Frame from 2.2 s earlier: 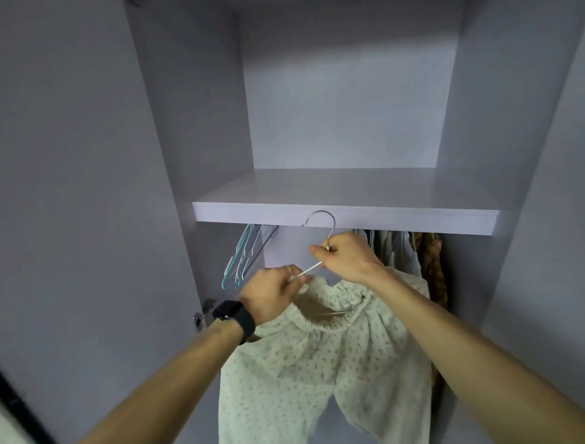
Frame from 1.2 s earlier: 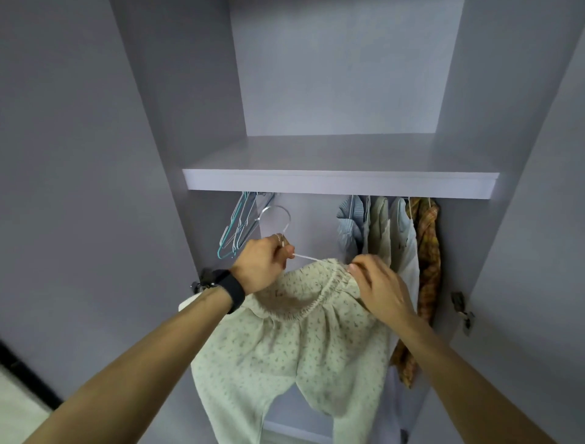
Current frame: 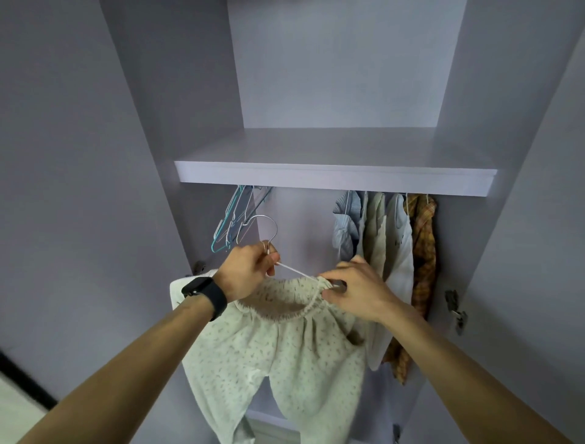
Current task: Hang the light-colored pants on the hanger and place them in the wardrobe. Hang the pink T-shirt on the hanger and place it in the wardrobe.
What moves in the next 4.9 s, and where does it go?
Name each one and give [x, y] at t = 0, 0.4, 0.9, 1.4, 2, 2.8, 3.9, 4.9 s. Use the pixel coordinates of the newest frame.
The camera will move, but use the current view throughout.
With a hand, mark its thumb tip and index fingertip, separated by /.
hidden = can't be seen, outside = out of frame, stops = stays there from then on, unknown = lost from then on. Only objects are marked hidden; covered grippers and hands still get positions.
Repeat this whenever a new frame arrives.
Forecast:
cream patterned pants: [274, 355] [290, 355] [275, 336] [290, 292] [293, 268] [325, 276] [337, 270] [337, 270]
white wire hanger: [274, 273] [283, 277] [274, 255] [288, 232] [319, 205] [345, 202] hidden hidden
left hand: [273, 254]/[272, 265] [282, 256]/[283, 264] [260, 247]/[264, 227] [260, 189]/[261, 164] [261, 191]/[262, 168] [263, 195]/[263, 169] outside unknown
right hand: [322, 289]/[315, 276] [319, 299]/[325, 295] [295, 282]/[295, 283] [297, 251]/[300, 249] [317, 221]/[324, 219] [338, 226]/[351, 218] outside unknown

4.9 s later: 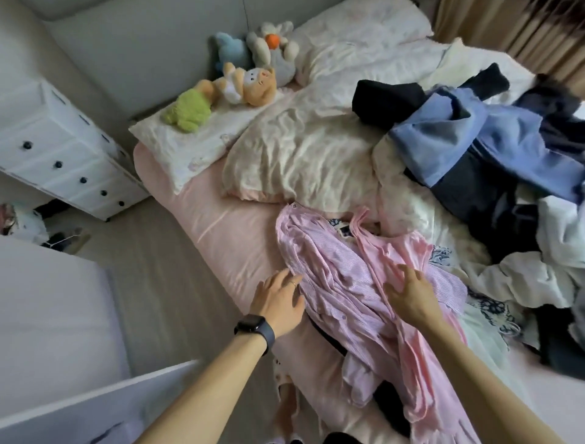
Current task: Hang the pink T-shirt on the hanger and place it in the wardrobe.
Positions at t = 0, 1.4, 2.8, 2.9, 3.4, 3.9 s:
pink T-shirt: [413, 330] [92, 431] outside outside hidden hidden
left hand: [302, 295]/[302, 272] [155, 345]/[161, 331] outside outside unknown
right hand: [384, 287]/[396, 267] [180, 389]/[179, 375] outside outside outside outside

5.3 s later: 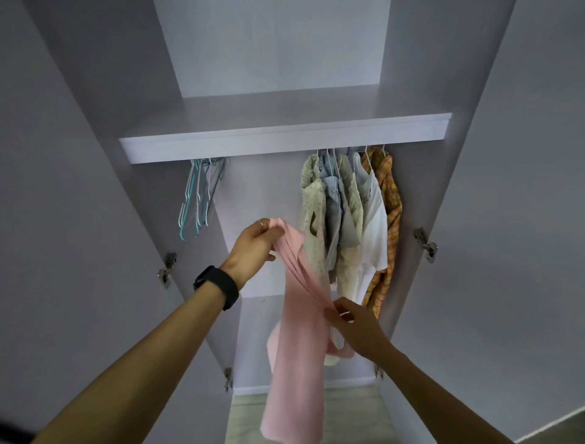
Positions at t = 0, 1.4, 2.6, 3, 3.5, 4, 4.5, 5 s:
pink T-shirt: [300, 334] [288, 357] [250, 350] [240, 353] [211, 304] [156, 291] [148, 299] [151, 306]
white wire hanger: hidden hidden hidden hidden [205, 193] [206, 197] [211, 193] [231, 188]
left hand: [280, 228]/[284, 235] [208, 283]/[211, 283] [255, 291]/[254, 271] [237, 283]/[235, 276] [168, 240]/[171, 246] [111, 238]/[114, 211] [116, 243]/[112, 213] [102, 239]/[108, 232]
right hand: [326, 309]/[328, 318] [333, 278]/[334, 279] [257, 285]/[254, 282] [239, 283]/[240, 278] [236, 239]/[234, 232] [204, 207]/[218, 204] [216, 196]/[220, 205] [255, 206]/[255, 229]

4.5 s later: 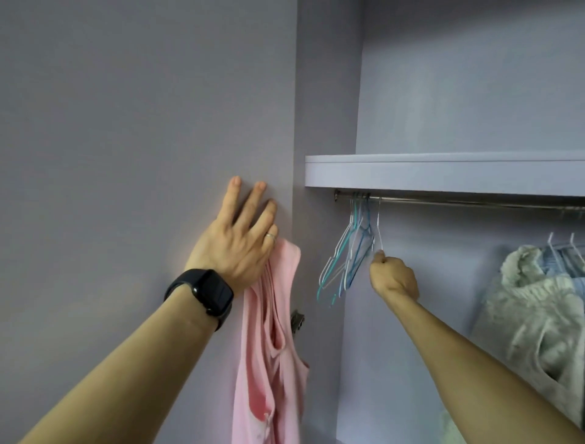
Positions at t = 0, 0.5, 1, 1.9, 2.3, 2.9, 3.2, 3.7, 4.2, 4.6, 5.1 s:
pink T-shirt: [270, 352] [279, 362] outside hidden hidden hidden hidden outside outside outside outside
white wire hanger: [378, 247] [453, 215] outside hidden hidden hidden hidden hidden hidden hidden hidden
left hand: [271, 244]/[278, 215] [260, 230]/[265, 233] [453, 386]/[466, 365] outside outside outside outside outside outside outside outside
right hand: [384, 253]/[380, 270] [481, 264]/[478, 303] unknown

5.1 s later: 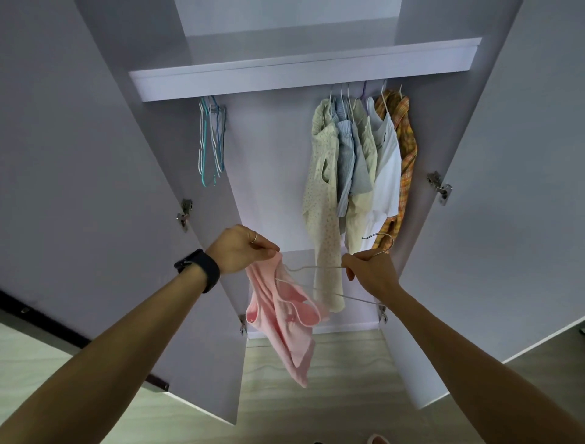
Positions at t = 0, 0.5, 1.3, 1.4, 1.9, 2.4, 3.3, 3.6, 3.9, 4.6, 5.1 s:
pink T-shirt: [282, 316] [292, 324] [273, 305] [275, 306] [257, 326] [203, 320] [227, 333] [264, 312] [295, 294] [264, 307] [273, 310]
white wire hanger: [338, 279] [326, 270] [328, 218] [328, 203] [289, 193] [260, 189] [242, 232] [266, 232] [282, 245] [273, 238] [261, 242]
left hand: [274, 251]/[276, 248] [281, 253]/[285, 251] [293, 209]/[295, 212] [294, 194]/[295, 198] [244, 190]/[250, 195] [208, 188]/[218, 196] [185, 229]/[189, 235] [213, 229]/[219, 236] [238, 237]/[246, 241] [239, 232]/[234, 245] [258, 211]/[255, 229]
right hand: [345, 260]/[349, 278] [334, 250]/[337, 269] [336, 255]/[346, 250] [321, 276]/[335, 265] [310, 274]/[321, 267] [244, 270]/[255, 261] [309, 249]/[312, 252] [357, 242]/[357, 244] [363, 228]/[361, 229] [337, 230]/[353, 241] [332, 238]/[337, 254]

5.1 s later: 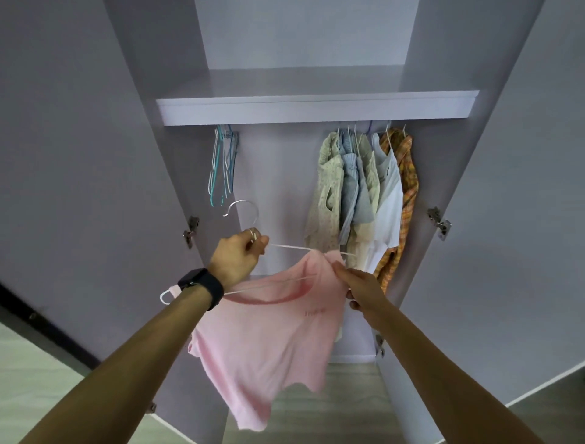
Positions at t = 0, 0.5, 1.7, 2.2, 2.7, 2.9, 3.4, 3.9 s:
pink T-shirt: [270, 334] [287, 339] [306, 349] [300, 347] [304, 342] [292, 336] [288, 316] [304, 284]
white wire hanger: [263, 265] [271, 272] [318, 281] [317, 283] [302, 280] [295, 272] [288, 247] [300, 217]
left hand: [263, 235]/[259, 252] [273, 244]/[268, 260] [236, 282]/[227, 295] [232, 271]/[228, 279] [296, 276]/[295, 274] [299, 253]/[294, 263] [293, 228]/[289, 234] [250, 200]/[251, 166]
right hand: [332, 266]/[336, 282] [351, 264]/[348, 271] [325, 269]/[347, 280] [326, 269]/[347, 281] [311, 270]/[326, 280] [323, 268]/[327, 268] [347, 261]/[342, 257] [323, 235]/[324, 243]

